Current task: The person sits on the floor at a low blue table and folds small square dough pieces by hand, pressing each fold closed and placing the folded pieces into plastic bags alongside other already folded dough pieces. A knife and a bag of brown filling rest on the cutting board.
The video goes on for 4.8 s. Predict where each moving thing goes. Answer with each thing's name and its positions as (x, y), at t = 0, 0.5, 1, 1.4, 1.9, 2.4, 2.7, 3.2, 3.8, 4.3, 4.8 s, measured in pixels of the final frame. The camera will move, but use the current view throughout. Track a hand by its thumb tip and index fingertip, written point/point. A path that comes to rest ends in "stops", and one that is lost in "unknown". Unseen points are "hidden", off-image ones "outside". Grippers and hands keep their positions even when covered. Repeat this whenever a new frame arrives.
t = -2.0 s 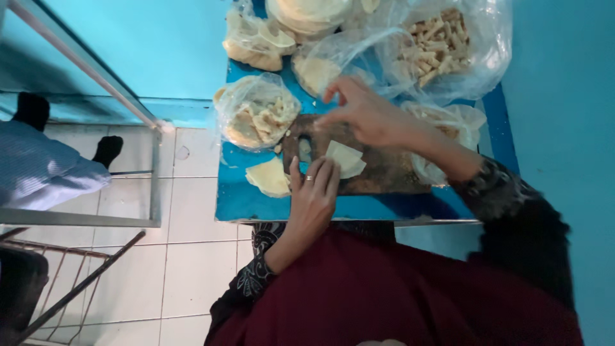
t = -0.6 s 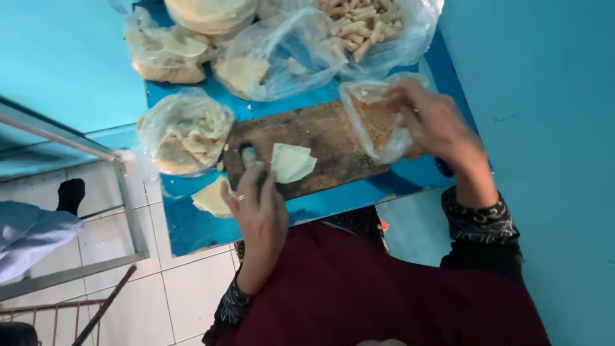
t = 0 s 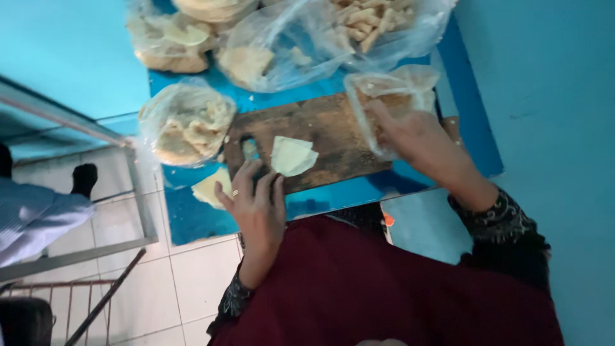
left hand: (280, 178)/(274, 173) (286, 172)/(279, 170) (286, 172)/(282, 169) (287, 174)/(286, 165) (283, 169)/(276, 168) (279, 171)/(274, 167) (275, 173)/(275, 169) (272, 174)/(271, 168) (267, 176)/(271, 169) (272, 171)/(270, 168) (273, 170)/(268, 169)
right hand: (385, 137)/(374, 109) (350, 132)/(361, 104) (303, 162)/(297, 148) (316, 156)/(314, 133) (311, 157)/(312, 134) (308, 159)/(305, 140) (286, 170)/(284, 150) (289, 165)/(288, 142) (280, 169)/(277, 150) (283, 170)/(286, 148) (285, 168)/(290, 150)

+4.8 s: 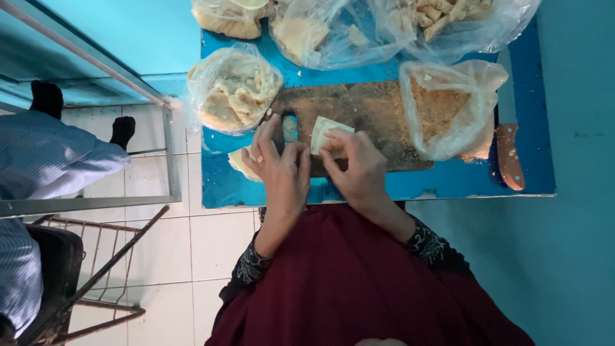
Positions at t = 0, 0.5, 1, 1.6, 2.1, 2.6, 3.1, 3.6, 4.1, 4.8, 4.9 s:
pale wedge-shaped dough wrapper: (328, 133) (325, 134) (331, 137) (330, 136) (328, 136) (327, 130) (325, 124) (325, 122) stops
left hand: (308, 151)/(304, 149) (322, 157)/(322, 148) (326, 156)/(324, 152) (325, 153)/(321, 149) (327, 152)/(324, 150) (322, 147)/(319, 145) (324, 137)/(318, 130) (327, 135)/(320, 129) (323, 134)/(320, 126) (320, 130)/(318, 127) (316, 134)/(319, 127)
right hand: (322, 151)/(331, 133) (329, 149)/(338, 132) (356, 143)/(362, 123) (352, 145)/(361, 121) (340, 147)/(344, 135) (339, 158)/(344, 145) (333, 137)/(337, 127) (333, 130)/(336, 123) (330, 133)/(336, 126) (330, 128)/(333, 117) (329, 126)/(334, 119)

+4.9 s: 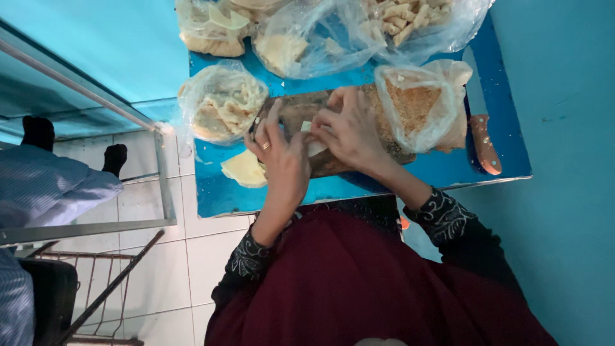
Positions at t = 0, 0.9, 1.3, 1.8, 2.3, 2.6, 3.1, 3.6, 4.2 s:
pale wedge-shaped dough wrapper: (308, 127) (309, 126) (386, 63) hidden hidden hidden hidden hidden hidden
pale wedge-shaped dough wrapper: (316, 147) (316, 147) (316, 147) (316, 147) (316, 147) (316, 147) (310, 136) stops
left hand: (302, 143)/(304, 136) (305, 154)/(296, 145) (307, 154)/(298, 148) (307, 155)/(304, 150) (296, 154)/(291, 140) (297, 154)/(291, 144) (300, 151)/(293, 137) (308, 148)/(304, 131) (310, 146)/(307, 139)
right hand: (314, 134)/(318, 128) (311, 127)/(302, 105) (399, 66)/(399, 46) (406, 118)/(403, 100) (402, 130)/(404, 113) (400, 111)/(417, 92) (318, 152)/(311, 137) (330, 139)/(331, 119) (324, 144)/(328, 129)

